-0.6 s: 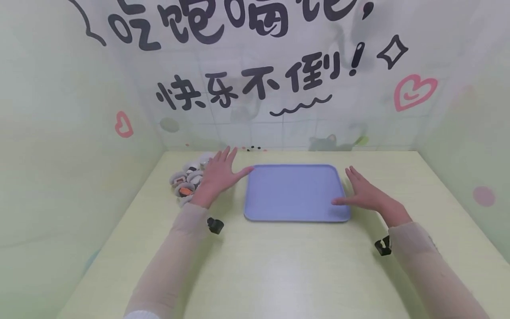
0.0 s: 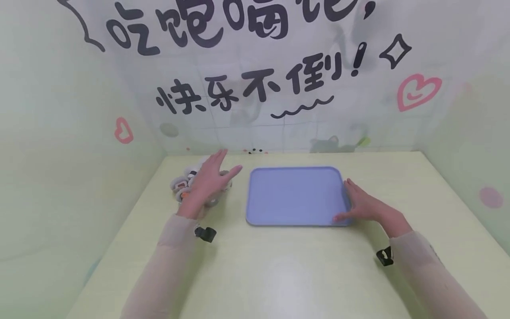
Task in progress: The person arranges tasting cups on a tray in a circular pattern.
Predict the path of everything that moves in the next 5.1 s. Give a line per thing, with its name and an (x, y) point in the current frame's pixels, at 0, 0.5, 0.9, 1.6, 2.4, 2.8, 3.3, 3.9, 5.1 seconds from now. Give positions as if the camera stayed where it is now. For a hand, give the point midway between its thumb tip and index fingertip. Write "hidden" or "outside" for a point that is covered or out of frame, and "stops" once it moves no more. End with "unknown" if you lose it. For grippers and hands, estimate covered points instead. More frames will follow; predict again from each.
pink tasting cup with white food: (191, 209) (191, 209) (191, 209) (191, 209) (191, 209) (192, 209) (193, 209) (194, 210) (201, 203)
left hand: (226, 155) (195, 158) (179, 166) (163, 196) (178, 213) (181, 213) (184, 212) (183, 211) (188, 204)

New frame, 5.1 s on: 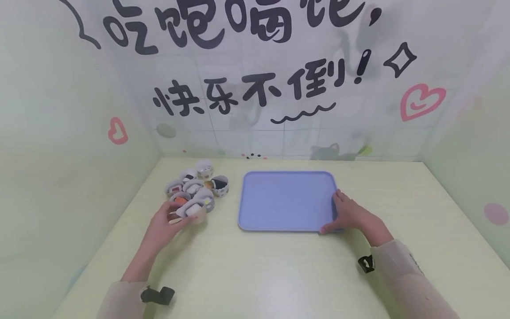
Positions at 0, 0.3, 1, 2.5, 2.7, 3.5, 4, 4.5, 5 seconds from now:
pink tasting cup with white food: (194, 211) (198, 209) (215, 208) (247, 184) (250, 181) (262, 170) (270, 170) (276, 170) (279, 171)
left hand: (182, 210) (186, 208) (203, 206) (235, 182) (239, 178) (250, 168) (260, 167) (267, 167) (271, 168)

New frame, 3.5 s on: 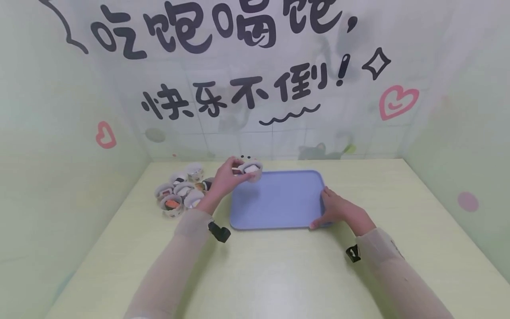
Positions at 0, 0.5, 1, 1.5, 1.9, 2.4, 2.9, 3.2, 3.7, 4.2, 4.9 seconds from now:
pink tasting cup with white food: (252, 170) (260, 170) (266, 170) (269, 171) (273, 174) stops
left hand: (241, 168) (251, 168) (257, 167) (261, 168) (264, 171) (266, 173) (265, 174) (263, 172) (258, 169) (254, 164) (250, 159)

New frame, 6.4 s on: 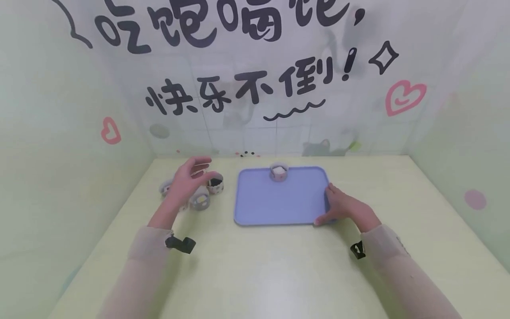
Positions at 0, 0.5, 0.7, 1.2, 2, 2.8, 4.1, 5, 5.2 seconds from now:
white tasting cup with orange salmon sushi: (177, 201) (177, 201) (177, 201) (177, 201) (177, 201) (177, 201) (176, 203) (168, 196) (169, 193)
left hand: (206, 165) (185, 174) (178, 178) (166, 186) (158, 198) (165, 202) (166, 200) (158, 193) (158, 190)

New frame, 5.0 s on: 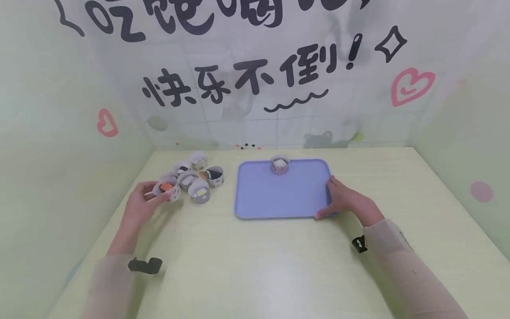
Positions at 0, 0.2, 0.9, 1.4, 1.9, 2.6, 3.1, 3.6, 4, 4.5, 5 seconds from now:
white tasting cup with orange salmon sushi: (167, 190) (168, 186) (189, 176) (218, 168) (250, 168) (286, 178) (293, 176) (295, 172) stops
left hand: (157, 186) (157, 183) (177, 172) (208, 167) (241, 166) (278, 175) (282, 174) (282, 171) (281, 171) (282, 168) (274, 164)

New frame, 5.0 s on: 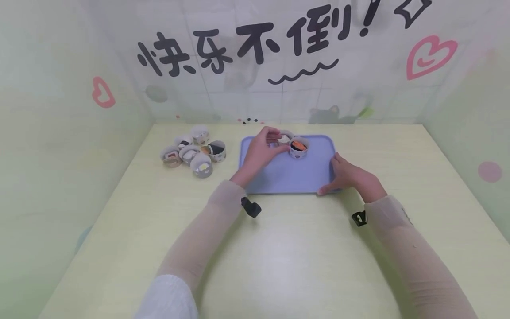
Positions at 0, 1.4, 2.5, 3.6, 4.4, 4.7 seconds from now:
lavender tasting cup with yellow and white food: (202, 167) (202, 167) (202, 166) (216, 167) (245, 164) (259, 164)
left hand: (277, 139) (186, 158) (191, 165) (205, 165) (235, 161) (250, 161)

